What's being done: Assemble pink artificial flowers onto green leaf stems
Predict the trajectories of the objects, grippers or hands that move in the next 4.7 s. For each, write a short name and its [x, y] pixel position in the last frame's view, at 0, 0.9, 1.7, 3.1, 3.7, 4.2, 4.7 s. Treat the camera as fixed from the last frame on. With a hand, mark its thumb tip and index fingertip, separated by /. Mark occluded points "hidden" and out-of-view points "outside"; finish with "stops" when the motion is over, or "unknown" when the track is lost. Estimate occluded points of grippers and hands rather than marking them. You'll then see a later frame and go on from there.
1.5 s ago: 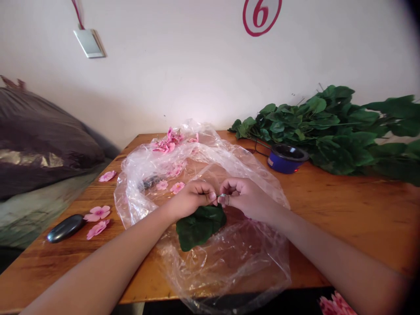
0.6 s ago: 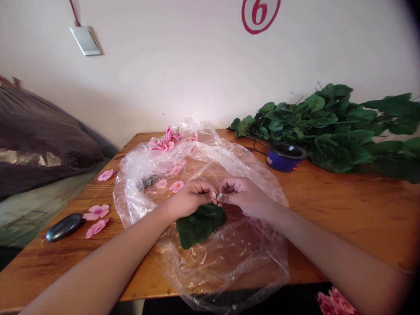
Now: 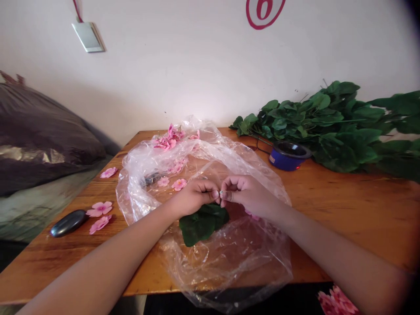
left hand: [222, 198]/[219, 204] [224, 194]/[219, 202] [222, 196]/[218, 201] [223, 190]/[224, 203] [227, 186]/[224, 199] [222, 182]/[218, 194] [226, 185]/[220, 195]
right hand: [217, 195]/[223, 197] [216, 194]/[222, 196] [216, 195]/[222, 197] [218, 194]/[224, 194] [220, 184]/[226, 187] [219, 183]/[223, 188] [217, 187]/[222, 189]

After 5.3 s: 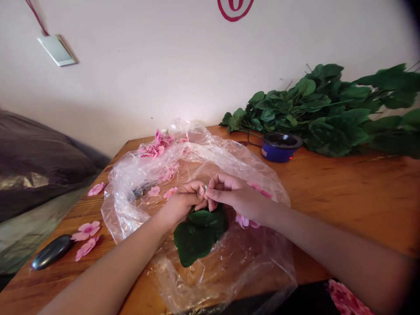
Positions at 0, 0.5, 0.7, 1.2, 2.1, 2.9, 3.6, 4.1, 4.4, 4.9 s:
green leaf stem with pink blossoms: [200, 234] [200, 235] [199, 236] [197, 229] [201, 227] [200, 227] [191, 222] [193, 219] [191, 213] [190, 206]
left hand: [211, 194]/[207, 201] [216, 203]/[211, 209] [219, 208]/[213, 215] [211, 195]/[209, 203] [206, 196]/[208, 203] [206, 198]/[207, 206] [195, 190]/[196, 199] [200, 188]/[198, 198] [194, 180]/[196, 185] [149, 148]/[149, 137]
right hand: [204, 192]/[211, 194] [207, 203]/[222, 189] [209, 210]/[223, 193] [208, 196]/[217, 189] [217, 199]/[221, 199] [216, 200]/[218, 199] [217, 188]/[219, 190] [228, 169]/[223, 167] [243, 165]/[234, 170] [238, 169]/[228, 169]

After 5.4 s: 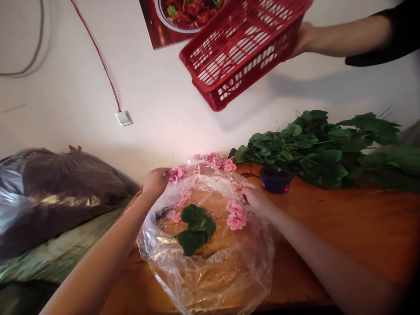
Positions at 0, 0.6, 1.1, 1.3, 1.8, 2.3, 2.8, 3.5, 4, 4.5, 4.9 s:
green leaf stem with pink blossoms: [196, 228] [196, 228] [196, 228] [196, 228] [201, 231] [202, 233] [204, 238] [205, 231] [206, 233] stops
pink flower sprig: [176, 174] [202, 190] [208, 184] [209, 185] [198, 188] [209, 196] [214, 198] [215, 199] [209, 199] [210, 204] [209, 205]
clear plastic bag: [207, 236] [207, 237] [202, 229] stops
left hand: [171, 173]/[172, 173] [197, 189]/[200, 190] [205, 208]/[212, 199] [206, 211]/[215, 203] [196, 199]/[202, 196] [203, 200]/[207, 199] [214, 212]/[216, 218] [207, 202]/[209, 210] [209, 204]/[212, 213] [211, 204]/[211, 216] [212, 206]/[210, 218]
right hand: [241, 193]/[236, 191] [244, 189]/[243, 192] [235, 197]/[231, 197] [231, 202]/[225, 197] [211, 198]/[208, 195] [215, 199]/[210, 194] [218, 194]/[226, 194] [223, 204]/[213, 191] [211, 199]/[211, 204] [214, 202]/[213, 207] [213, 203]/[212, 207]

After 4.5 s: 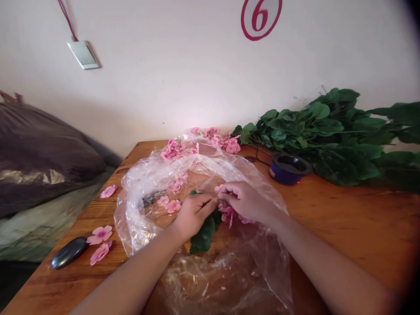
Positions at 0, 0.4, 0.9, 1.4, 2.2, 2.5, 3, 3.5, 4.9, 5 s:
left hand: [218, 200]/[216, 213] [220, 202]/[215, 215] [216, 199]/[215, 211] [213, 196]/[211, 209] [215, 198]/[207, 214] [215, 197]/[209, 213] [213, 198]/[209, 216] [212, 197]/[210, 211] stops
right hand: [221, 196]/[219, 201] [220, 198]/[217, 201] [220, 191]/[218, 196] [214, 199]/[215, 198] [212, 205]/[214, 201] [211, 203]/[214, 203] [212, 201]/[215, 200] [212, 197]/[213, 199] [222, 194]/[225, 200] [222, 193]/[225, 201]

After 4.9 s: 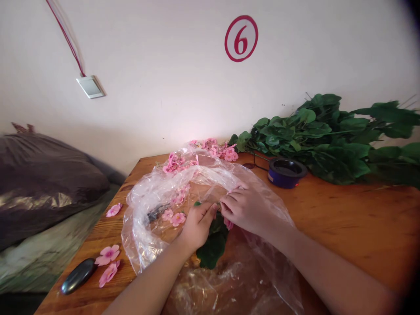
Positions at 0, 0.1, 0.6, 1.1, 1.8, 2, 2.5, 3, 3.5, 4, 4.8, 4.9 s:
left hand: [217, 205]/[213, 221] [217, 205]/[213, 221] [215, 204]/[212, 219] [218, 207]/[213, 222] [215, 205]/[215, 218] [215, 205]/[215, 218] [215, 205]/[216, 218] [213, 204]/[214, 217] [214, 206]/[214, 219] [217, 208]/[213, 222] [220, 214]/[219, 224] [220, 214]/[219, 224]
right hand: [223, 203]/[227, 209] [223, 202]/[228, 209] [225, 201]/[224, 206] [224, 200]/[226, 207] [222, 195]/[221, 200] [220, 197]/[217, 202] [228, 186]/[230, 202] [229, 183]/[232, 196] [219, 200]/[214, 201] [215, 207]/[217, 207] [225, 213]/[227, 213] [225, 212]/[227, 213]

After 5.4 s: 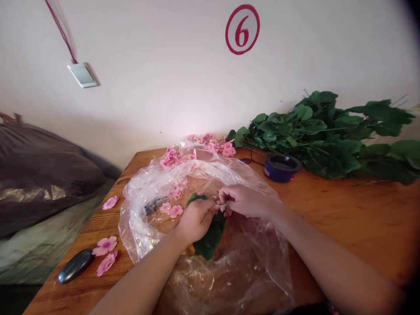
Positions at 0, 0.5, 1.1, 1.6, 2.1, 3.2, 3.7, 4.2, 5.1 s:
pink flower sprig: [226, 207] [226, 207] [227, 207] [225, 205] [229, 203] [228, 207] [226, 207] [224, 200] [222, 197]
right hand: [225, 206]/[225, 206] [225, 205]/[225, 205] [226, 203]/[225, 205] [228, 207]/[228, 207] [222, 204]/[224, 202] [223, 209]/[227, 211] [222, 207]/[224, 206] [225, 212]/[228, 213] [226, 219]/[229, 218]

